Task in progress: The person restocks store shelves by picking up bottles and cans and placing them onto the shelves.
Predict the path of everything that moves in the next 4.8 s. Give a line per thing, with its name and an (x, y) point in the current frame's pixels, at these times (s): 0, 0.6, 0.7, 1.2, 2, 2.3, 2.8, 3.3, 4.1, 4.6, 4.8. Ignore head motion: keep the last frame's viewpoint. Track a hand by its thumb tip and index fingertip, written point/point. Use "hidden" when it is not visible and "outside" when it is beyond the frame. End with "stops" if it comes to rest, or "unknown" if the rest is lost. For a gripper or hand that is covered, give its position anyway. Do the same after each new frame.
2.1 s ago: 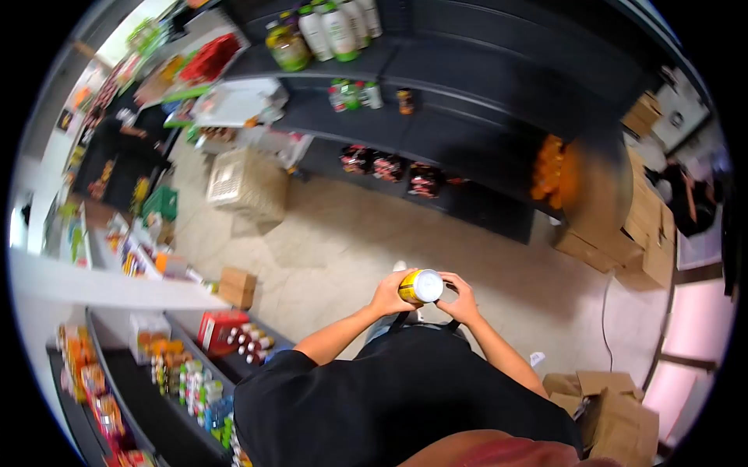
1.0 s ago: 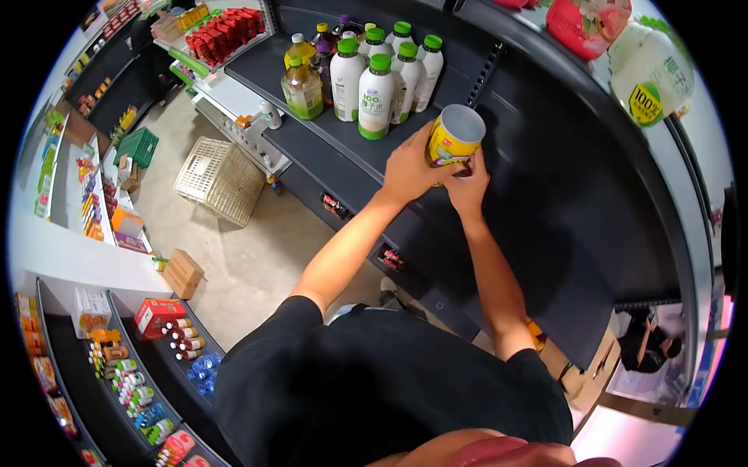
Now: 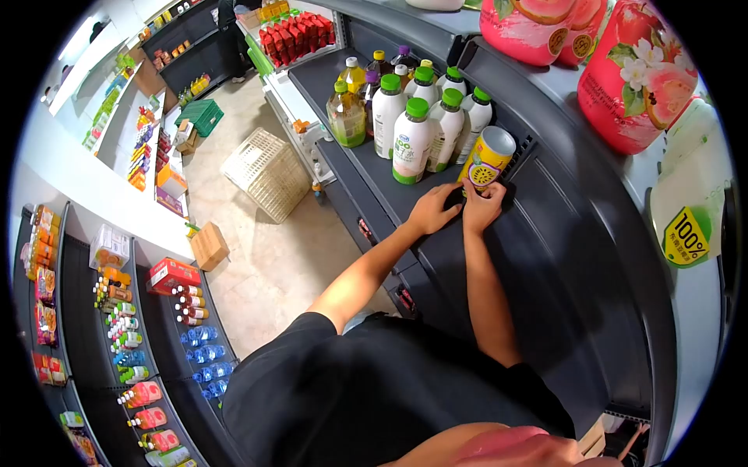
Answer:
yellow passion fruit drink can: (487, 159) (490, 146) (490, 145) (499, 146) stops
left hand: (459, 207)/(460, 184) (456, 213)/(459, 199) (455, 212)/(457, 200) (327, 323)/(331, 326) (363, 428)/(363, 425) (364, 456)/(366, 452) (249, 451)/(249, 450) outside outside outside outside
right hand: (465, 178)/(488, 187) (474, 174)/(479, 182) (472, 177)/(477, 183) (459, 179)/(463, 179) (309, 362)/(311, 358) (286, 367)/(289, 364) (257, 383)/(260, 380) (242, 387)/(246, 386) outside outside outside

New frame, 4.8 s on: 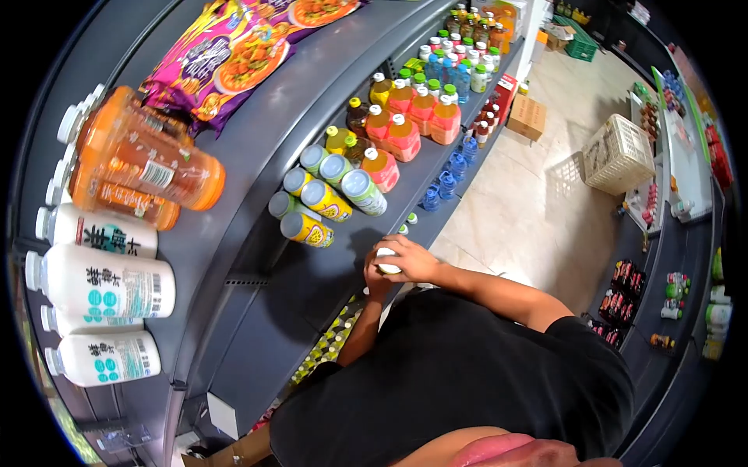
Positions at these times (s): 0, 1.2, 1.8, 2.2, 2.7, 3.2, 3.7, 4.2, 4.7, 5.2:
yellow passion fruit drink can: (388, 260) (595, 307) (669, 330) (709, 340) hidden hidden hidden hidden hidden hidden
left hand: (397, 260)/(385, 251) (593, 315)/(587, 311) (658, 336)/(660, 329) (699, 340)/(710, 329) unknown
right hand: (390, 276)/(377, 262) (608, 292)/(606, 292) (652, 329)/(658, 335) (696, 333)/(698, 342) unknown

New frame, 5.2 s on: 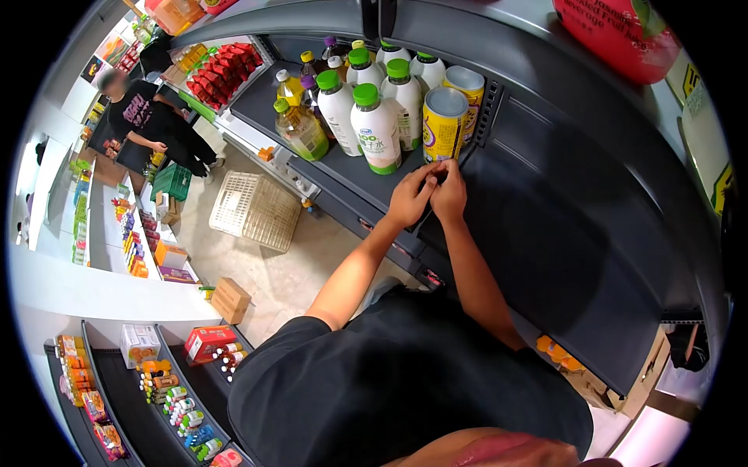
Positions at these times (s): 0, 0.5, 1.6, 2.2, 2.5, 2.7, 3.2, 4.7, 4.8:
left hand: (433, 180)/(436, 164) (432, 180)/(434, 163) outside (443, 463)/(445, 459) outside outside outside outside outside
right hand: (430, 174)/(440, 170) (429, 175)/(438, 169) (358, 229)/(358, 221) (366, 441)/(365, 437) (338, 423)/(338, 419) (338, 448)/(336, 447) (336, 455)/(337, 454) outside outside

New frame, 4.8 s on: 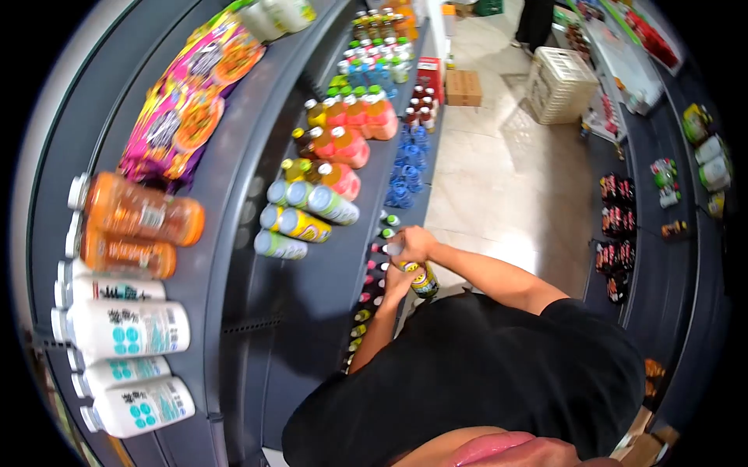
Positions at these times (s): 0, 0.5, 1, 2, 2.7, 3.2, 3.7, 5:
yellow passion fruit drink can: (415, 271) (526, 239) (573, 248) (701, 183) (722, 201) stops
left hand: (422, 268)/(414, 258) (547, 237)/(538, 236) (593, 252)/(583, 247) (701, 193)/(703, 177) unknown
right hand: (394, 263)/(392, 244) (533, 209)/(529, 212) (595, 232)/(597, 240) (697, 208)/(698, 210) (712, 198)/(721, 208) (708, 202)/(719, 213) (711, 201)/(718, 210) (548, 224)/(539, 230)

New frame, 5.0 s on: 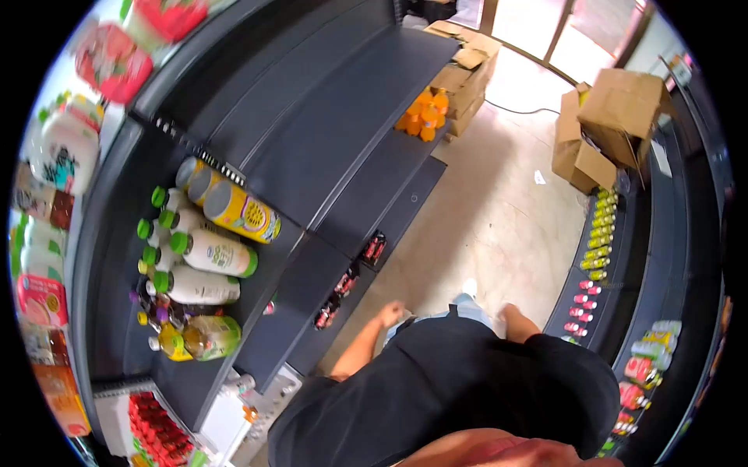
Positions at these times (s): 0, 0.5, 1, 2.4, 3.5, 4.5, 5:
pale green drink can: (650, 350) (650, 350) (650, 350) (650, 350) (649, 341) (618, 316) (574, 290)
left hand: (405, 311)/(406, 304) (406, 318)/(401, 324) (506, 280)/(507, 278) (641, 323)/(644, 322) (640, 337)/(644, 343) (616, 299)/(610, 318) (584, 282)/(566, 296)
right hand: (494, 313)/(500, 309) (505, 322)/(504, 319) (549, 297)/(546, 297) (564, 347)/(562, 346) (662, 329)/(662, 346) (641, 309)/(629, 328) (595, 287)/(576, 291)

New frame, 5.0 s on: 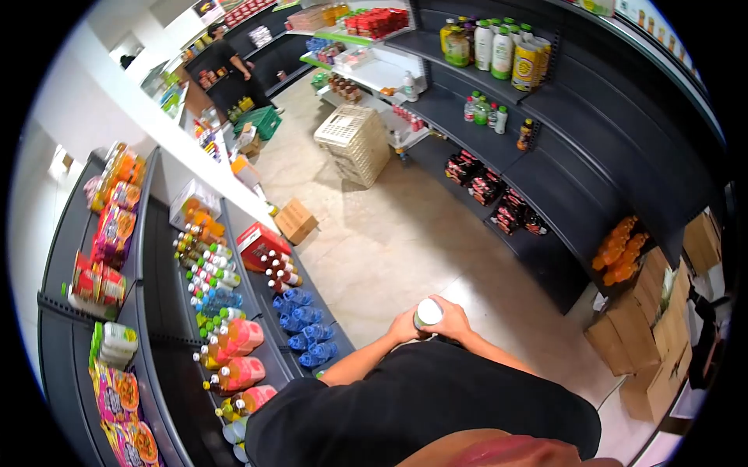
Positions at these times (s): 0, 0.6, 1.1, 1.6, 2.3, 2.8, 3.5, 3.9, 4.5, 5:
pale green drink can: (428, 316) (495, 265) (526, 165) (544, 102) (559, 71) (559, 73) (560, 74) (560, 74) (552, 70) (552, 70)
left hand: (429, 333)/(425, 307) (489, 283)/(493, 255) (530, 171)/(523, 147) (542, 105)/(532, 82) (558, 85)/(549, 72) (555, 87)/(548, 74) (558, 87)/(554, 81) (551, 100)/(553, 98) (421, 297)/(416, 301) (482, 314)/(482, 317)
right hand: (423, 327)/(432, 298) (490, 272)/(515, 250) (515, 179)/(529, 162) (532, 109)/(546, 104) (551, 75)/(564, 70) (551, 80)/(567, 75) (556, 78)/(568, 77) (556, 80)/(568, 78) (540, 80)/(540, 84) (525, 90)/(529, 95)

